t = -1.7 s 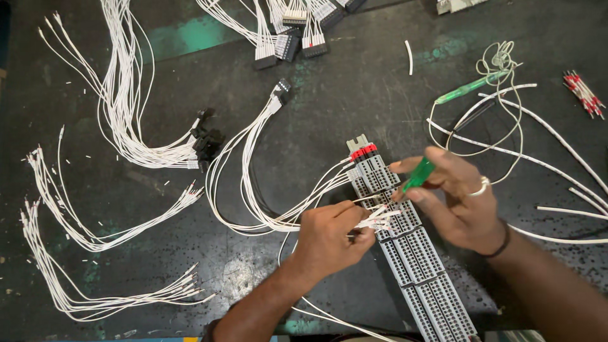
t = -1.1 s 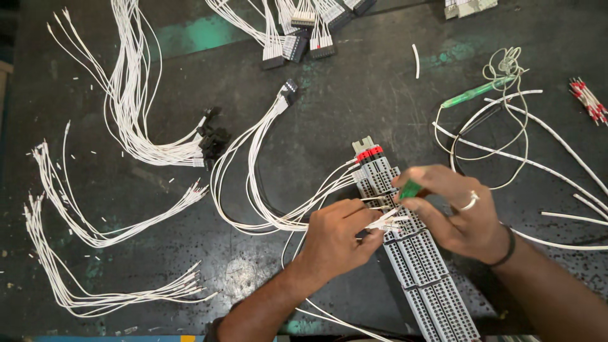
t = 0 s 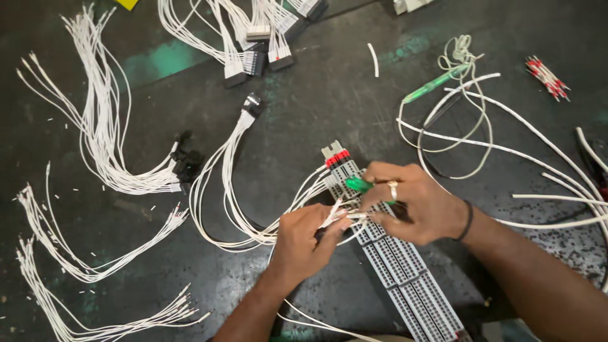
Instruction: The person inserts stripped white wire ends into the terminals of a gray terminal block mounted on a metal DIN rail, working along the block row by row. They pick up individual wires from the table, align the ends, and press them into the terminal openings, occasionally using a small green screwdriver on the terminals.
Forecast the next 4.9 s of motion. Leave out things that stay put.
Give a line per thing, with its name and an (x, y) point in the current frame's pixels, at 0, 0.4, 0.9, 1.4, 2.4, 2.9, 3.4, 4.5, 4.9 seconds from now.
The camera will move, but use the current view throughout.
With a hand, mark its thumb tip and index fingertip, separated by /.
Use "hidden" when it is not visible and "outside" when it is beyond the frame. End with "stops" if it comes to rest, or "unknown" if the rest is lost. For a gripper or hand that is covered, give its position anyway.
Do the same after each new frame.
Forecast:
green-handled screwdriver: (363, 187) (363, 185) (387, 169) (373, 200) (365, 198) (360, 202) (360, 202) (428, 181) (380, 194)
white wire bundle with black connector: (239, 220) (238, 222) (241, 223) (245, 217) (243, 209) (247, 210) (245, 207) (244, 215) (245, 213)
left hand: (347, 222)/(340, 217) (346, 220)/(340, 213) (354, 250)/(352, 233) (350, 247)/(351, 230) (337, 238)/(334, 229) (350, 234)/(346, 220) (355, 235)/(344, 224) (336, 223)/(339, 203) (342, 227)/(340, 214)
right hand: (379, 218)/(367, 209) (369, 219)/(365, 208) (386, 195)/(370, 179) (374, 212)/(371, 177) (364, 224)/(354, 209) (361, 228)/(348, 211) (363, 229)/(348, 211) (409, 198)/(445, 164) (378, 206)/(384, 172)

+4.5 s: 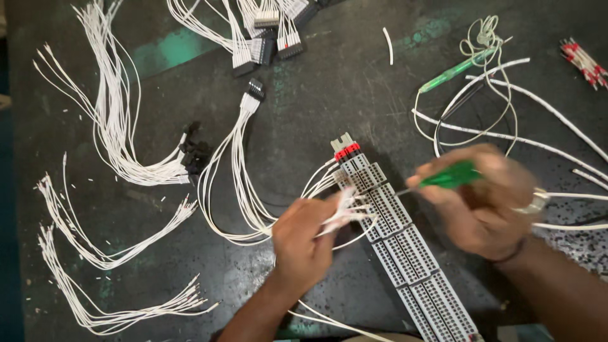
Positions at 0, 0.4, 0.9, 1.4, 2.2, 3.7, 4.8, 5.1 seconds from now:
green-handled screwdriver: (443, 179) (390, 191) (371, 200) (373, 194) (376, 186) (393, 172) (393, 180) (384, 191)
left hand: (343, 219)/(346, 199) (349, 223)/(348, 209) (353, 219)/(356, 206) (352, 226)/(357, 209) (329, 237)/(334, 233) (351, 223)/(347, 213) (361, 253)/(357, 234) (361, 234)/(355, 226)
right hand: (421, 196)/(463, 161) (388, 203)/(395, 168) (377, 213)/(366, 186) (368, 219)/(358, 211) (396, 209)/(376, 207) (396, 189)/(401, 143) (411, 210)/(394, 206) (393, 230)/(385, 220)

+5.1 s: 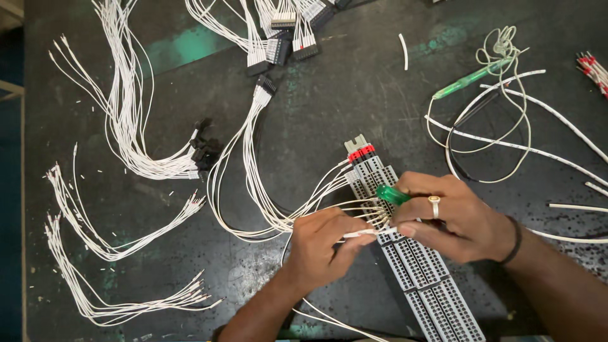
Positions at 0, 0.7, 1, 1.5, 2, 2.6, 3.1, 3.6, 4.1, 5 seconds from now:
green-handled screwdriver: (395, 196) (392, 187) (391, 188) (412, 186) (390, 210) (399, 225) (447, 222) (391, 174) (379, 178) (391, 195)
left hand: (371, 238)/(365, 230) (368, 231)/(362, 216) (365, 225)/(361, 216) (374, 256)/(379, 241) (380, 241)/(379, 229) (383, 242)/(379, 229) (384, 237)/(378, 225) (373, 213)/(368, 203) (367, 206)/(363, 199) (370, 216)/(370, 206)
right hand: (404, 235)/(395, 225) (388, 225)/(386, 211) (381, 226)/(385, 212) (409, 204)/(422, 159) (389, 222)/(386, 194) (395, 225)/(399, 215) (421, 215)/(436, 204) (407, 208)/(395, 199) (390, 203)/(384, 197) (388, 212)/(382, 193)

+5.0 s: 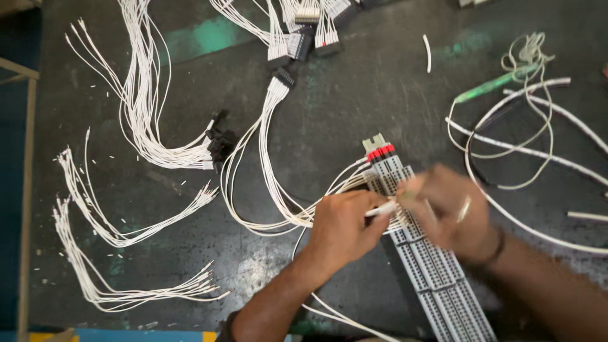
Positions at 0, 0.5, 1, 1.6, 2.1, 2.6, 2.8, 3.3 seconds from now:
green-handled screwdriver: (409, 195) (438, 177) (413, 176) (461, 153) (432, 171) (415, 184) (404, 196) (449, 181)
left hand: (386, 215)/(386, 205) (393, 211)/(392, 202) (390, 214)/(389, 201) (385, 207)/(380, 203) (390, 205)/(388, 200) (392, 208)/(387, 204) (389, 206)/(386, 200) (377, 202)/(371, 197)
right hand: (404, 212)/(400, 193) (439, 207)/(425, 188) (410, 209)/(410, 199) (450, 173)/(446, 145) (430, 181)/(442, 142) (408, 198)/(407, 185) (412, 201)/(415, 184) (429, 177)/(435, 165)

